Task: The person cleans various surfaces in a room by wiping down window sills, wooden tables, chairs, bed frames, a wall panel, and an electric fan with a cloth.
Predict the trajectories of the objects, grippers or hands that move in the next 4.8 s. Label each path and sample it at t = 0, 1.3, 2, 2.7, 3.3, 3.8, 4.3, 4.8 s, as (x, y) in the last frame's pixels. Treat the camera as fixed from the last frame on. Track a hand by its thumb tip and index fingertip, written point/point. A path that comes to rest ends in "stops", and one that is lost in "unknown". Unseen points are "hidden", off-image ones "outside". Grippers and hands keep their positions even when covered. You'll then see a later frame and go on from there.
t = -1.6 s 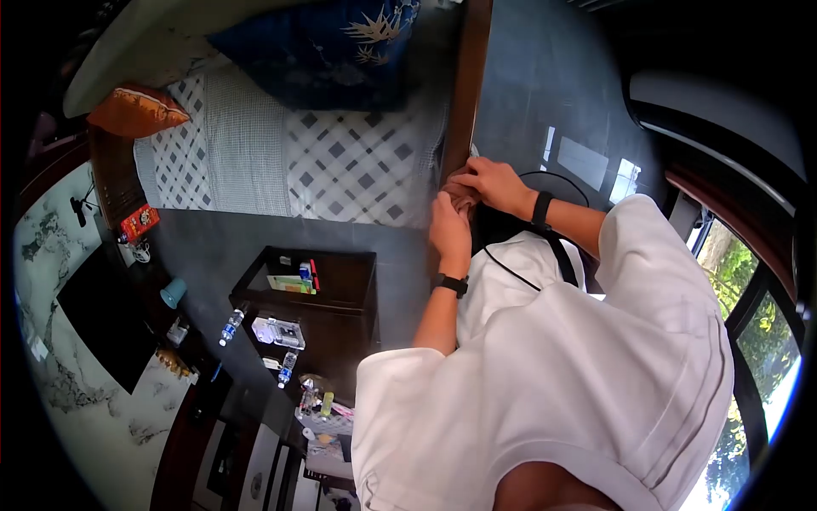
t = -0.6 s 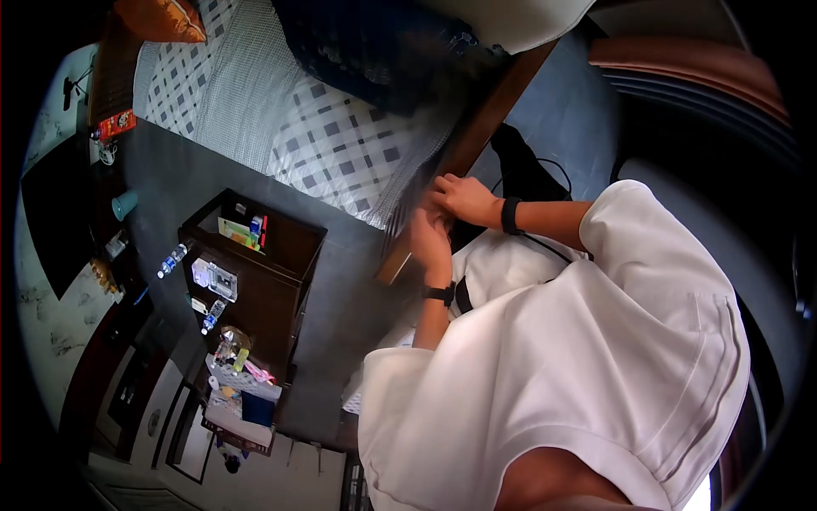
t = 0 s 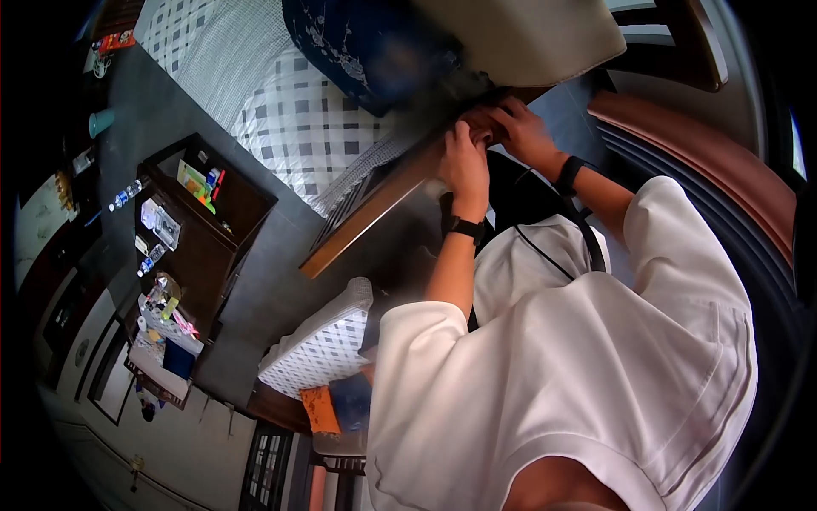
brown cleaning cloth: (481, 124) (439, 164) (437, 161) (396, 196) (403, 184) (473, 142) (537, 85) (509, 86)
left hand: (480, 138)/(468, 126) (428, 173)/(428, 170) (429, 168)/(428, 171) (393, 200)/(384, 201) (400, 186)/(394, 185) (465, 148)/(461, 145) (536, 99)/(536, 91) (508, 97)/(505, 87)
right hand: (498, 131)/(487, 113) (438, 155)/(442, 154) (440, 153)/(449, 153) (404, 189)/(402, 197) (411, 178)/(409, 181) (479, 135)/(490, 134) (534, 81)/(544, 77) (510, 87)/(510, 80)

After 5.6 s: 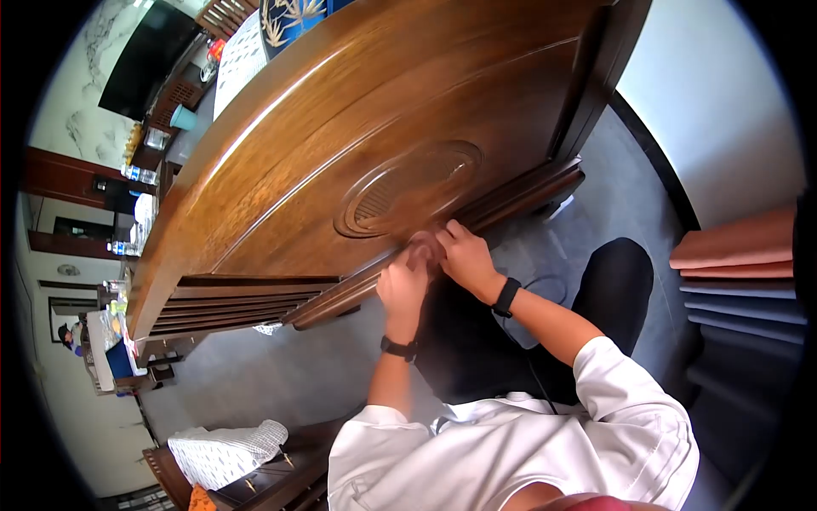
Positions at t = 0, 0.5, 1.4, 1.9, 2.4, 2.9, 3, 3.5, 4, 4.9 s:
brown cleaning cloth: (426, 248) (497, 210) (384, 221) (498, 166) (575, 78) (503, 177) (477, 179) (296, 256) (362, 269) (516, 195)
left hand: (421, 248)/(416, 249) (496, 225)/(483, 213) (385, 252)/(364, 237) (497, 188)/(483, 170) (586, 110)/(562, 80) (503, 199)/(485, 184) (477, 205)/(456, 190) (303, 264)/(288, 265) (360, 282)/(357, 281) (501, 210)/(500, 194)
right hand: (443, 251)/(435, 231) (507, 217)/(503, 197) (413, 213)/(401, 191) (501, 164)/(522, 144) (578, 91)/(593, 60) (514, 184)/(520, 161) (494, 184)/(497, 159) (324, 245)/(289, 236) (378, 268)/(362, 263) (530, 201)/(527, 184)

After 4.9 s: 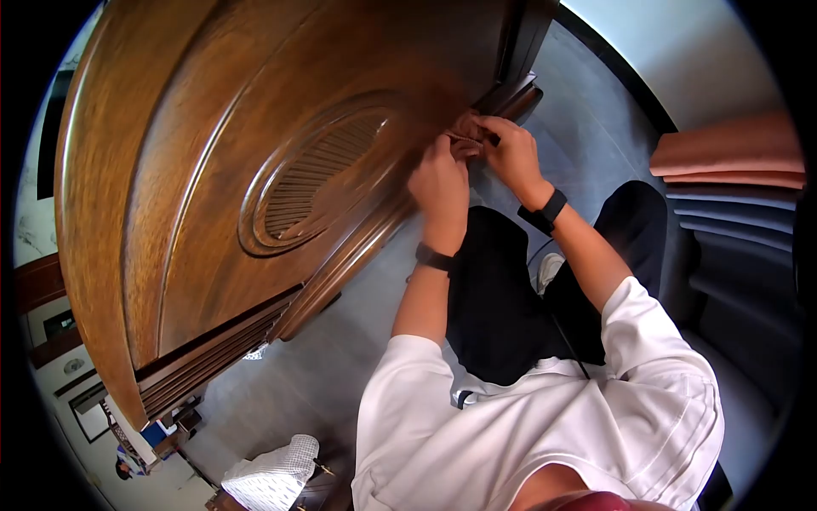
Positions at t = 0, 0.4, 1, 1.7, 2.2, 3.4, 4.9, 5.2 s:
brown cleaning cloth: (467, 135) (433, 172) (598, 147) hidden hidden hidden hidden hidden
left hand: (453, 157)/(448, 138) (429, 190)/(418, 176) (611, 219)/(561, 188) unknown
right hand: (486, 138)/(476, 119) (449, 173)/(444, 155) (641, 180)/(630, 107) unknown

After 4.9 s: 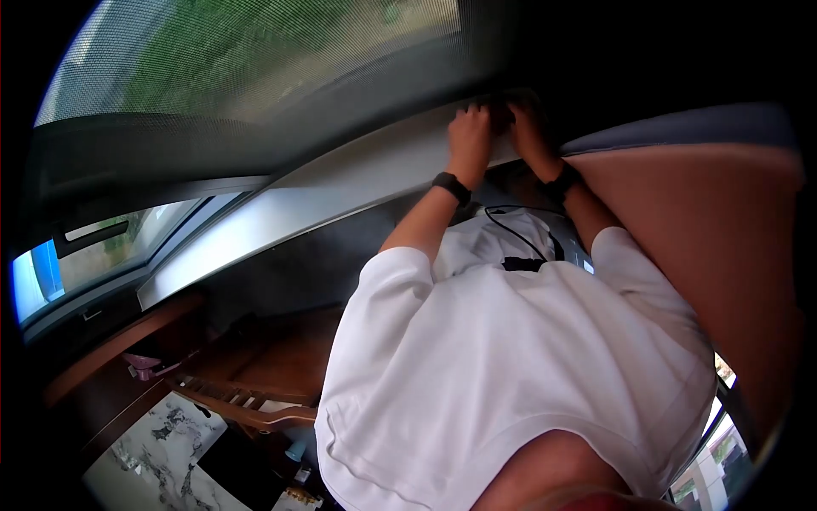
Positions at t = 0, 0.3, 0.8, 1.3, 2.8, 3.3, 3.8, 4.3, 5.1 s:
brown cleaning cloth: (499, 116) (497, 119) (412, 178) (277, 212) (202, 217) (201, 210) (156, 229) (121, 229) (103, 238)
left hand: (483, 127)/(483, 117) (481, 134)/(480, 121) (407, 197)/(402, 188) (275, 225)/(271, 216) (204, 226)/(198, 222) (201, 216)/(198, 213) (161, 236)/(153, 232) (127, 234)/(118, 238) (109, 242)/(99, 245)
right hand: (512, 120)/(504, 101) (511, 125)/(502, 102) (430, 184)/(417, 169) (290, 215)/(282, 204) (212, 223)/(202, 211) (207, 217)/(203, 206) (165, 234)/(152, 225) (130, 225)/(115, 229) (113, 234)/(97, 237)

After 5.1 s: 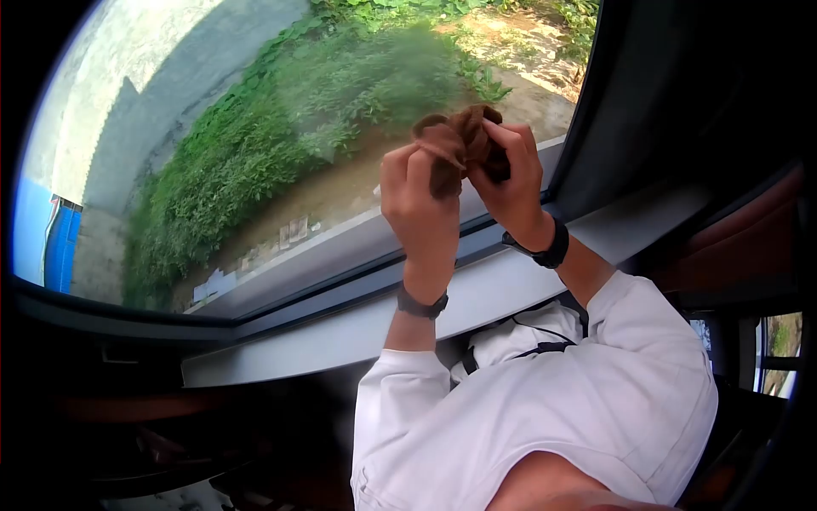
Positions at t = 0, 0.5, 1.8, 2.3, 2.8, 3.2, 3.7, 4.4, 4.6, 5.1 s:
brown cleaning cloth: (460, 146) (483, 193) (486, 196) (563, 100) (534, 172) (479, 231) (513, 220) (444, 249) (392, 268) (300, 300)
left hand: (447, 169)/(437, 149) (477, 212)/(471, 201) (478, 209)/(473, 202) (553, 118)/(553, 101) (528, 191)/(524, 178) (477, 247)/(468, 239) (509, 230)/(501, 221) (440, 258)/(431, 248) (390, 278)/(381, 267) (301, 310)/(293, 301)
right hand: (469, 158)/(482, 123) (492, 192)/(498, 177) (494, 197)/(497, 183) (566, 109)/(581, 85) (540, 175)/(546, 159) (489, 242)/(486, 223) (521, 228)/(519, 210) (455, 253)/(452, 236) (403, 273)/(398, 257) (312, 308)/(306, 295)

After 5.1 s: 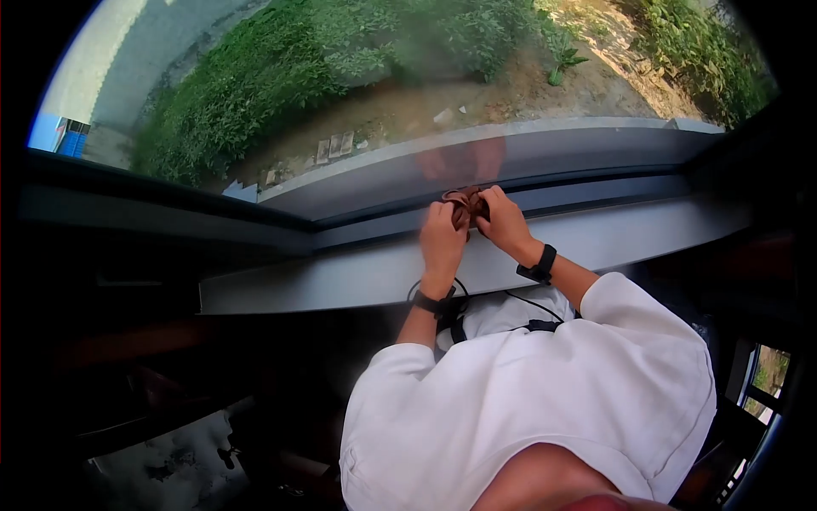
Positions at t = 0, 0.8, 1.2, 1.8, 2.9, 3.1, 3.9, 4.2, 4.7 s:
brown cleaning cloth: (466, 207) (570, 141) (475, 132) (618, 125) (597, 26) (564, 83) (433, 217) (357, 231) (371, 230)
left hand: (465, 220)/(456, 206) (543, 162)/(546, 146) (455, 152)/(447, 135) (591, 146)/(606, 120) (564, 43)/(568, 23) (532, 105)/(539, 89) (430, 223)/(421, 214) (355, 238)/(347, 231) (368, 236)/(360, 228)
right hand: (479, 219)/(479, 201) (575, 139)/(594, 128) (493, 142)/(507, 110) (611, 135)/(644, 117) (608, 53)/(650, 12) (577, 100)/(609, 65) (445, 226)/(444, 208) (371, 240)/(366, 224) (382, 238)/(379, 221)

